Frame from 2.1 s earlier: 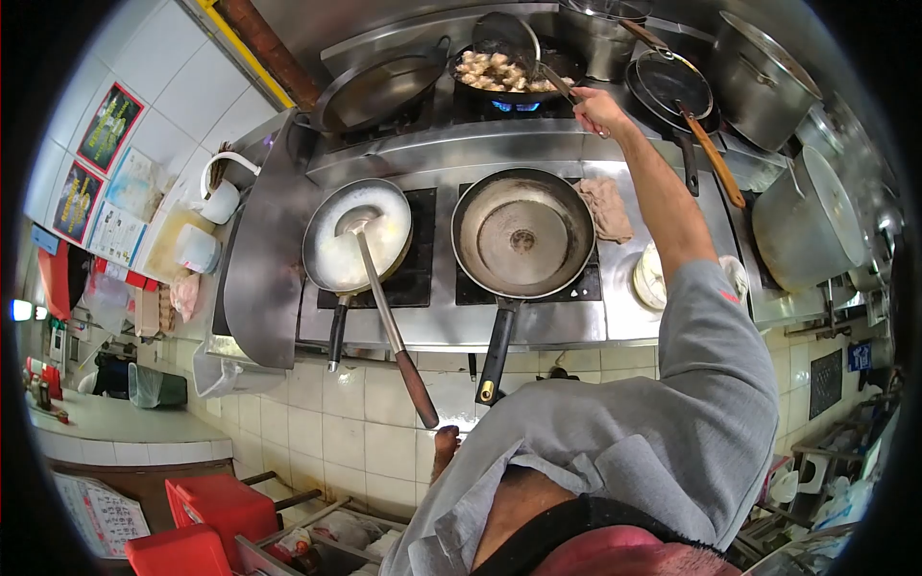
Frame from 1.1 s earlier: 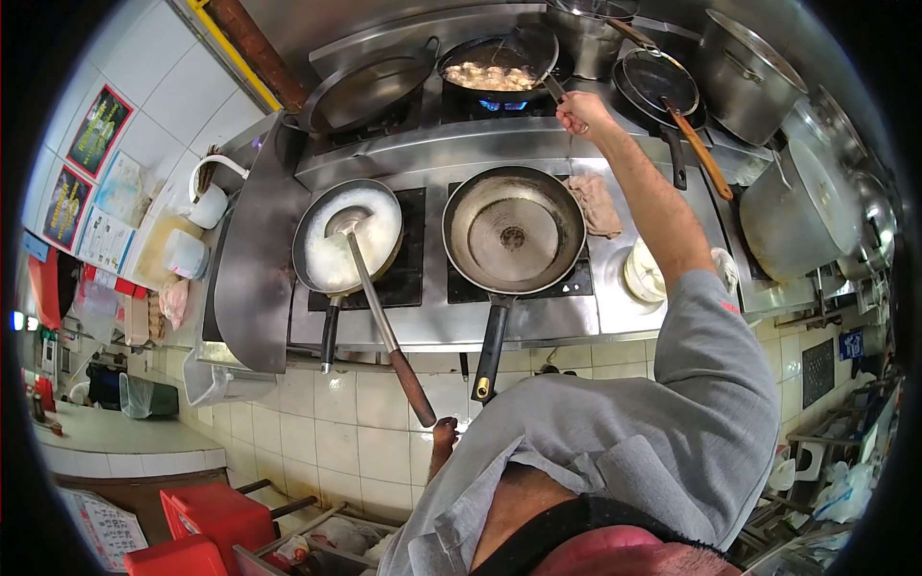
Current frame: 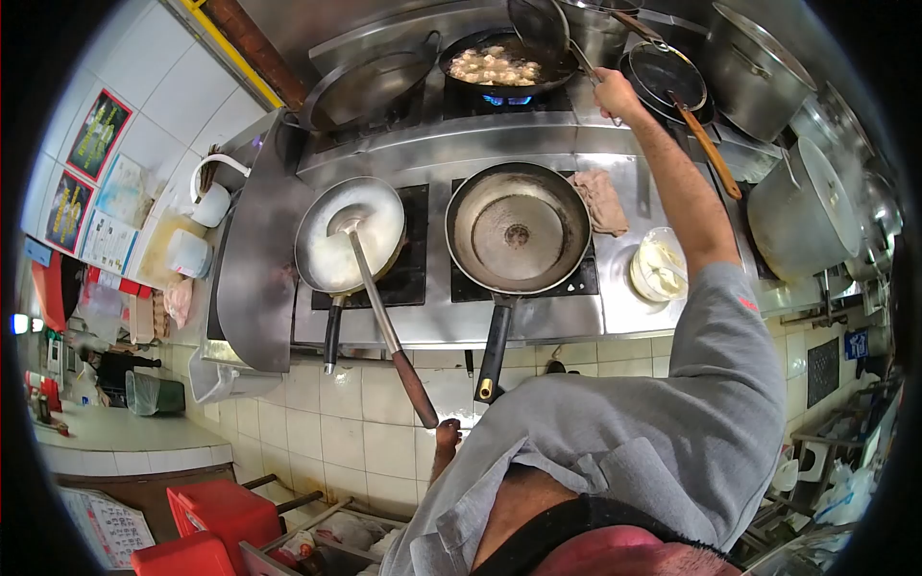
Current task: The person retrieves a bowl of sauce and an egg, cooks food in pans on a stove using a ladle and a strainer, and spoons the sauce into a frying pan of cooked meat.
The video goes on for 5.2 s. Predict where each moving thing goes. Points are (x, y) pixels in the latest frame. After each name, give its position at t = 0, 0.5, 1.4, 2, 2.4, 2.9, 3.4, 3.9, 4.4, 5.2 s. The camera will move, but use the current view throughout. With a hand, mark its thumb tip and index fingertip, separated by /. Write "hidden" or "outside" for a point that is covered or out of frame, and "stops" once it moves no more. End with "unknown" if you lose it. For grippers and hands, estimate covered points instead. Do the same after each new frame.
long-handled wire mesh strainer: (539, 24) (513, 63) (500, 58) (500, 57) (500, 61) (498, 58) (511, 54) (521, 65) (625, 81) (674, 80)
left hand: (459, 418)/(459, 415) (459, 420)/(459, 417) (461, 423)/(460, 420) (462, 420)/(462, 418) (459, 426)/(461, 425) (458, 421)/(460, 419) (452, 414)/(456, 416) (449, 419)/(450, 419) (485, 394)/(484, 392) (556, 345)/(538, 338)
right hand: (599, 84)/(590, 77) (570, 77)/(570, 81) (561, 83)/(561, 85) (542, 89)/(540, 88) (539, 88)/(537, 87) (538, 91)/(536, 92) (555, 99)/(555, 98) (572, 115)/(569, 115) (689, 153)/(688, 149) (688, 134)/(687, 135)

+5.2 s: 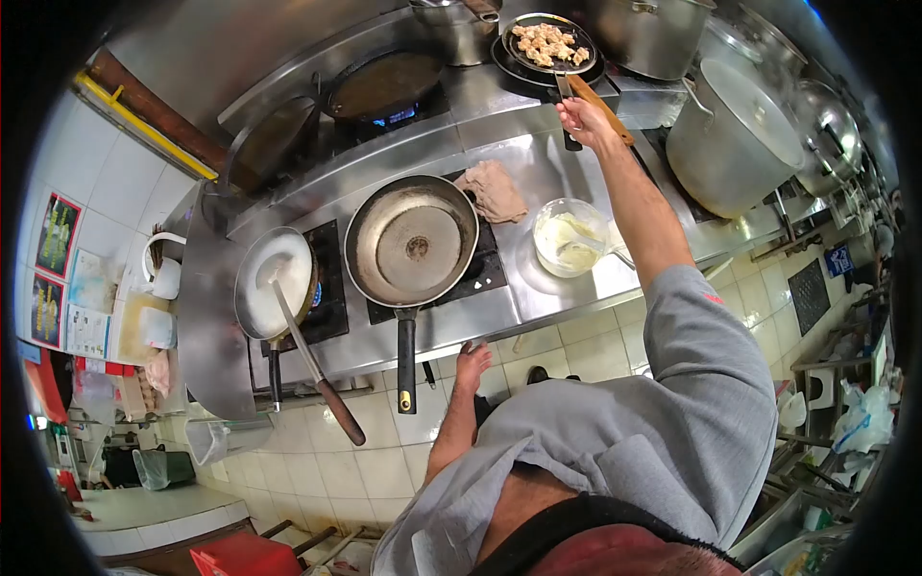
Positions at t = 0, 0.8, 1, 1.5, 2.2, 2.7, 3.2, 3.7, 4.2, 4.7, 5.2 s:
long-handled wire mesh strainer: (550, 46) (555, 52) (557, 54) (557, 54) (557, 54) (557, 54) (553, 48) (547, 49) (460, 151) (412, 187) (500, 81)
metal spoon: (605, 249) (581, 237) (579, 232) (579, 236) (588, 248) stops
left hand: (485, 343)/(471, 339) (487, 331)/(485, 328) (487, 332)/(484, 329) (487, 331)/(484, 329) (448, 385)/(448, 380) (376, 380)/(411, 373) (424, 376)/(418, 380) (428, 365)/(422, 369) (424, 366)/(419, 367) (423, 367)/(420, 367) (421, 360)/(401, 349)
right hand: (563, 96)/(562, 97) (585, 246)/(593, 234) (584, 247)/(589, 234) (588, 245)/(590, 237) (606, 210)/(608, 202) (559, 95)/(551, 112) (550, 92)/(549, 99) (558, 110)/(557, 119) (544, 267)/(544, 279) (527, 308)/(531, 307) (555, 185)/(553, 193)

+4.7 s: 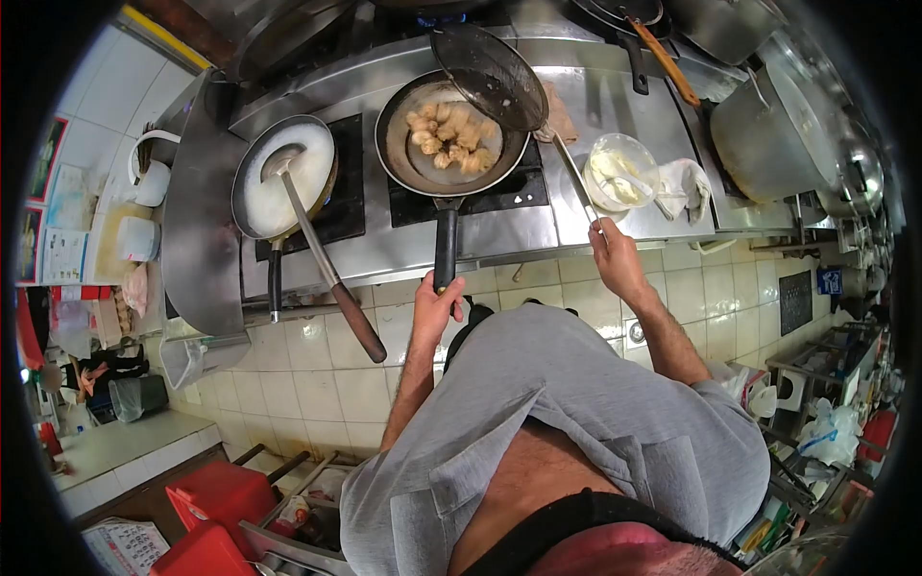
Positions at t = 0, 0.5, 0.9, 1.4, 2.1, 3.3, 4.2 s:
long-handled wire mesh strainer: (493, 79) (599, 12) (628, 30) (630, 19) (632, 4) stops
clear bowl of white sauce: (619, 174) (619, 174) (619, 174) (623, 173) (562, 143) (364, 142) (441, 116)
metal spoon: (645, 190) (645, 190) (645, 190) (643, 169) (589, 141) (450, 136) (459, 144)
left hand: (462, 276)/(455, 277) (461, 268)/(438, 254) (567, 229)/(551, 204) (607, 166)/(590, 158) (525, 138)/(505, 123) (354, 149)/(322, 154) (391, 127)/(407, 122)
right hand: (590, 229)/(593, 229) (637, 118)/(633, 125) (649, 52)/(646, 60) (649, 183)/(650, 178) (611, 168)/(605, 159) (480, 131)/(477, 125) (496, 136)/(484, 124)

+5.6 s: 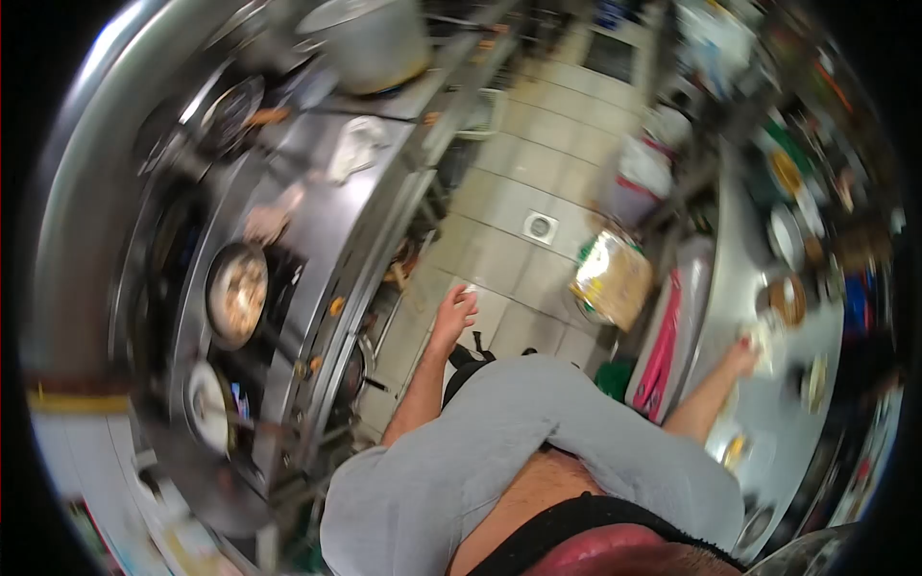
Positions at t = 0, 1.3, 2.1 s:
left hand: (473, 292)/(464, 283) (287, 346)/(292, 353) (291, 337)/(297, 341)
right hand: (754, 339)/(754, 339) (315, 291)/(317, 291) (326, 304)/(329, 306)

